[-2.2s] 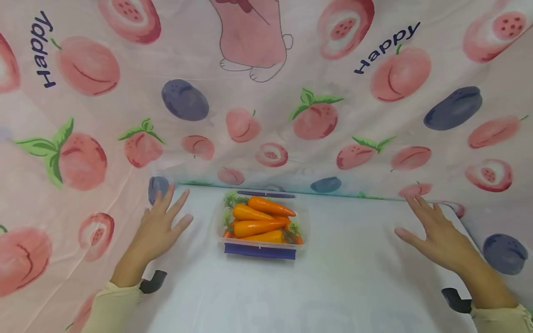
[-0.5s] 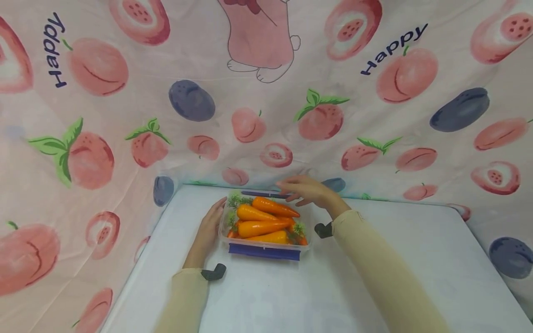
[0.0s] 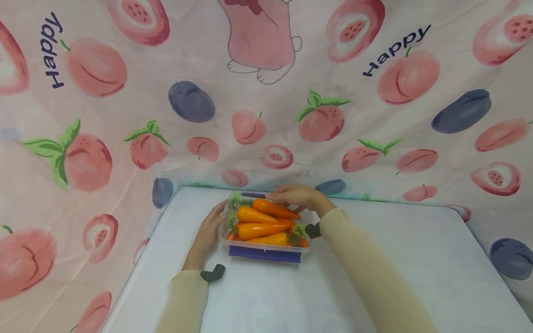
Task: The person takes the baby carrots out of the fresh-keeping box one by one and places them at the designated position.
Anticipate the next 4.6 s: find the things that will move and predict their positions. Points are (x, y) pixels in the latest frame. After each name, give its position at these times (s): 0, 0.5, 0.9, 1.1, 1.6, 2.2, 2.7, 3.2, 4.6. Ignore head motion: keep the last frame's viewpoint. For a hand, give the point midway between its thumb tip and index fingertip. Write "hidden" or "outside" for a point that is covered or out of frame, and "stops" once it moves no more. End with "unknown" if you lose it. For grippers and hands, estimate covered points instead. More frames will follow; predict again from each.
orange carrot with green top: (274, 209) (271, 211) (270, 212) (271, 212) (272, 211) (279, 207) (282, 204) (288, 196) (334, 210)
right hand: (270, 198) (268, 206) (267, 208) (267, 208) (268, 205) (273, 199) (277, 194) (284, 185) (335, 197)

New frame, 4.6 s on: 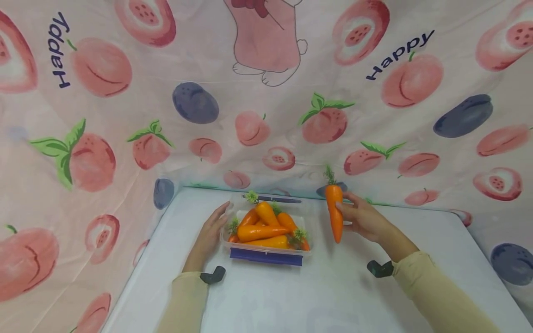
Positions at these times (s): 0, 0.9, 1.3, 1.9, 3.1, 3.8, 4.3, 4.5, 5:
orange carrot with green top: (336, 211) (327, 223) (324, 225) (322, 229) (321, 232) (322, 232) (319, 228) stops
right hand: (337, 198) (329, 214) (328, 215) (327, 220) (325, 222) (329, 219) (322, 204) (316, 199) (294, 195)

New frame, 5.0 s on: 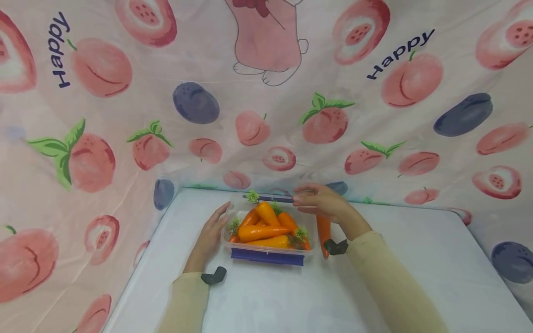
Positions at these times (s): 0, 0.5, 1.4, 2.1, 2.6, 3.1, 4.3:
yellow-orange carrot with green top: (267, 215) (267, 215) (268, 215) (272, 209) (278, 199) (286, 195) (305, 199)
right hand: (295, 195) (275, 196) (261, 207) (265, 198) (273, 180) (282, 175) (304, 176)

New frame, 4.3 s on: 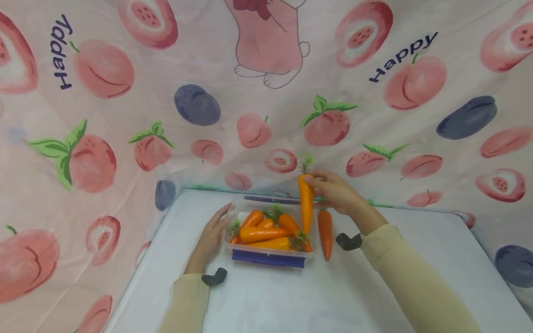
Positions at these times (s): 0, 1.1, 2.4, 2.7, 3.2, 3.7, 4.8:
yellow-orange carrot with green top: (306, 202) (338, 219) (338, 233) (336, 232) (336, 233) (336, 238) (332, 237)
right hand: (305, 178) (338, 195) (341, 214) (341, 214) (341, 216) (341, 218) (347, 215)

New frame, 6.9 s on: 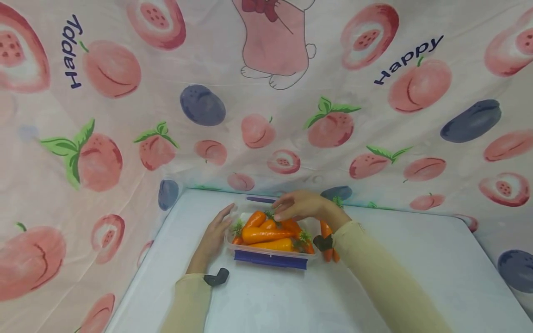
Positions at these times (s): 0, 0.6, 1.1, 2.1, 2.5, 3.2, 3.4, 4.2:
orange carrot with green top: (266, 235) (266, 235) (267, 235) (269, 232) (268, 229) (282, 217) (289, 212) (317, 204)
right hand: (275, 213) (258, 226) (256, 232) (259, 230) (260, 225) (274, 210) (282, 204) (315, 193)

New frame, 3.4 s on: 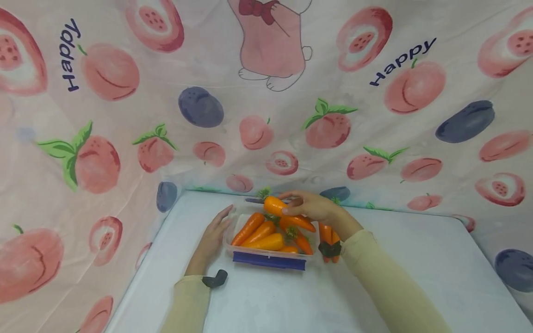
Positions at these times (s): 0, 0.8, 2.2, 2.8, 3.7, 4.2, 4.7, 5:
orange carrot with green top: (287, 213) (315, 205) (358, 219) (362, 230) (355, 236) stops
right hand: (280, 205) (313, 193) (359, 204) (364, 214) (357, 222) (354, 224) stops

